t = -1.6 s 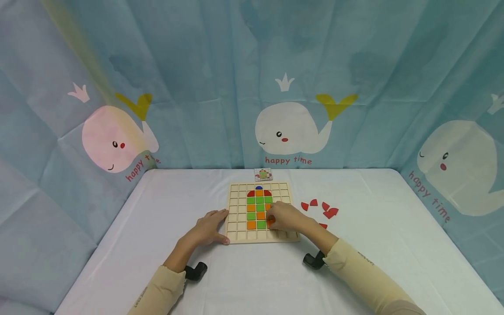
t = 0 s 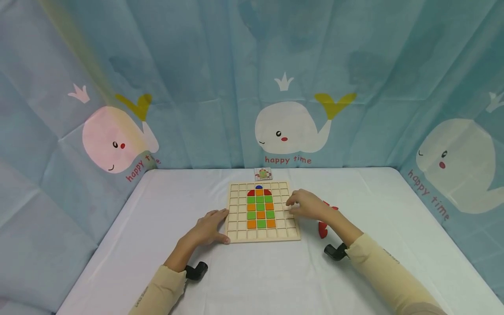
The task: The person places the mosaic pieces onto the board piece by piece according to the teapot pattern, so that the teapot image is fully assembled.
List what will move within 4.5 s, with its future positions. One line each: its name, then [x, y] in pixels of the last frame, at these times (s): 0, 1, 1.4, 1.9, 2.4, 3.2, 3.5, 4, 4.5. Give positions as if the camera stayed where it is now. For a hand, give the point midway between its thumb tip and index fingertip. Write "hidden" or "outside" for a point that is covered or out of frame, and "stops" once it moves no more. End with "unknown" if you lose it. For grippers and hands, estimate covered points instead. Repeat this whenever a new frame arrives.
red quarter-circle mosaic piece: hidden [305, 207] [305, 206] [304, 207] [303, 206] [290, 200] [282, 197] [269, 197] [253, 199]
right hand: [284, 211] [302, 208] [300, 210] [300, 210] [299, 210] [285, 203] [277, 201] [263, 200] [247, 203]

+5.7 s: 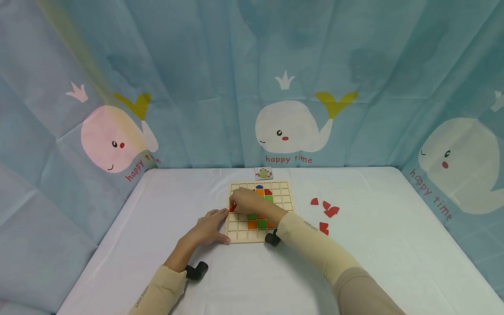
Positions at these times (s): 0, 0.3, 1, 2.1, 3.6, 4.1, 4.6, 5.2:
red quarter-circle mosaic piece: [335, 210] [335, 210] [335, 210] hidden [335, 210] [334, 208] [322, 202] [299, 198]
right hand: [227, 211] [227, 211] [243, 202] [298, 201] [331, 215] [330, 211] [318, 205] [294, 200]

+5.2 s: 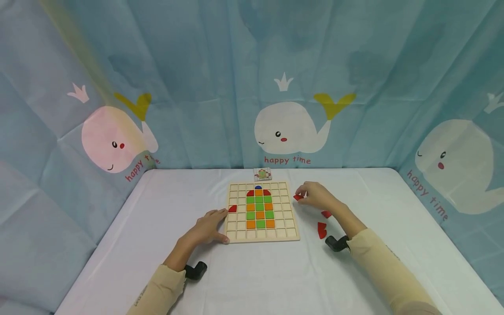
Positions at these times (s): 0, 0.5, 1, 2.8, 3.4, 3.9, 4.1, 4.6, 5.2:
red quarter-circle mosaic piece: [298, 198] [276, 197] [257, 199] [240, 208] stops
right hand: [292, 200] [269, 201] [251, 203] [235, 211] [245, 207] [268, 200] [280, 200] [305, 204] [309, 205]

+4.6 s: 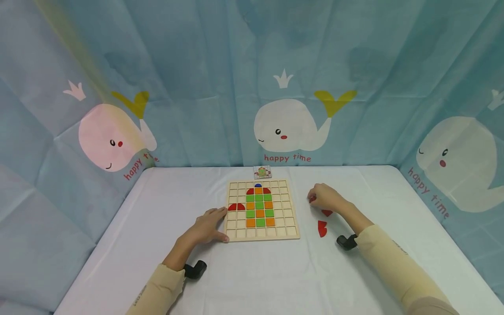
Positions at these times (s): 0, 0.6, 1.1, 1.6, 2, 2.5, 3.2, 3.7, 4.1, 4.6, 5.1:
red quarter-circle mosaic piece: [313, 199] [316, 199] [314, 198] [314, 199] [315, 199] [313, 198] [305, 195] [297, 194] [286, 193] [269, 195] [253, 198]
right hand: [305, 203] [309, 203] [309, 203] [309, 203] [310, 203] [308, 201] [300, 198] [291, 197] [280, 198] [262, 200] [244, 207]

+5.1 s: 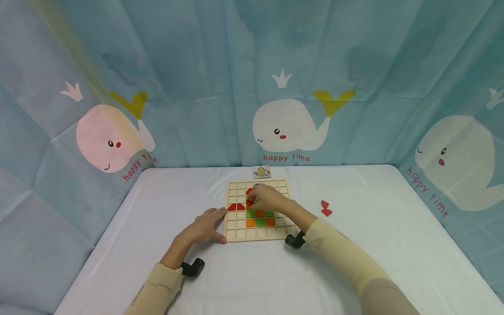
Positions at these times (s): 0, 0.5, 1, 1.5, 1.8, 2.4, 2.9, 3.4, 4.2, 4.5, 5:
red quarter-circle mosaic piece: [252, 199] [242, 210] [240, 213] stops
right hand: [243, 207] [234, 214] [234, 217] [236, 215] [243, 209] [279, 200] [310, 203] [322, 207] [327, 211] stops

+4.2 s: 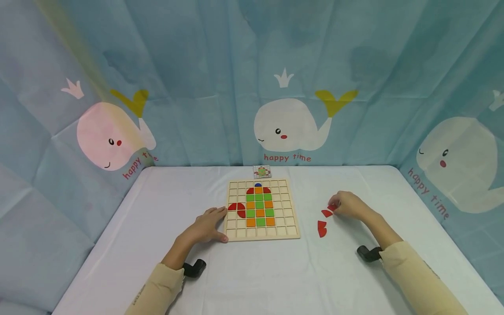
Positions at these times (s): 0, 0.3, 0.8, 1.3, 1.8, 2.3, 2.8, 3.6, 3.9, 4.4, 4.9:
red quarter-circle mosaic piece: [332, 207] [331, 207] [332, 207] [329, 205] [318, 198] [303, 194] [289, 193] [276, 194] stops
right hand: [328, 212] [328, 212] [329, 211] [325, 208] [313, 201] [297, 197] [283, 196] [270, 198] [270, 198] [271, 195] [281, 194]

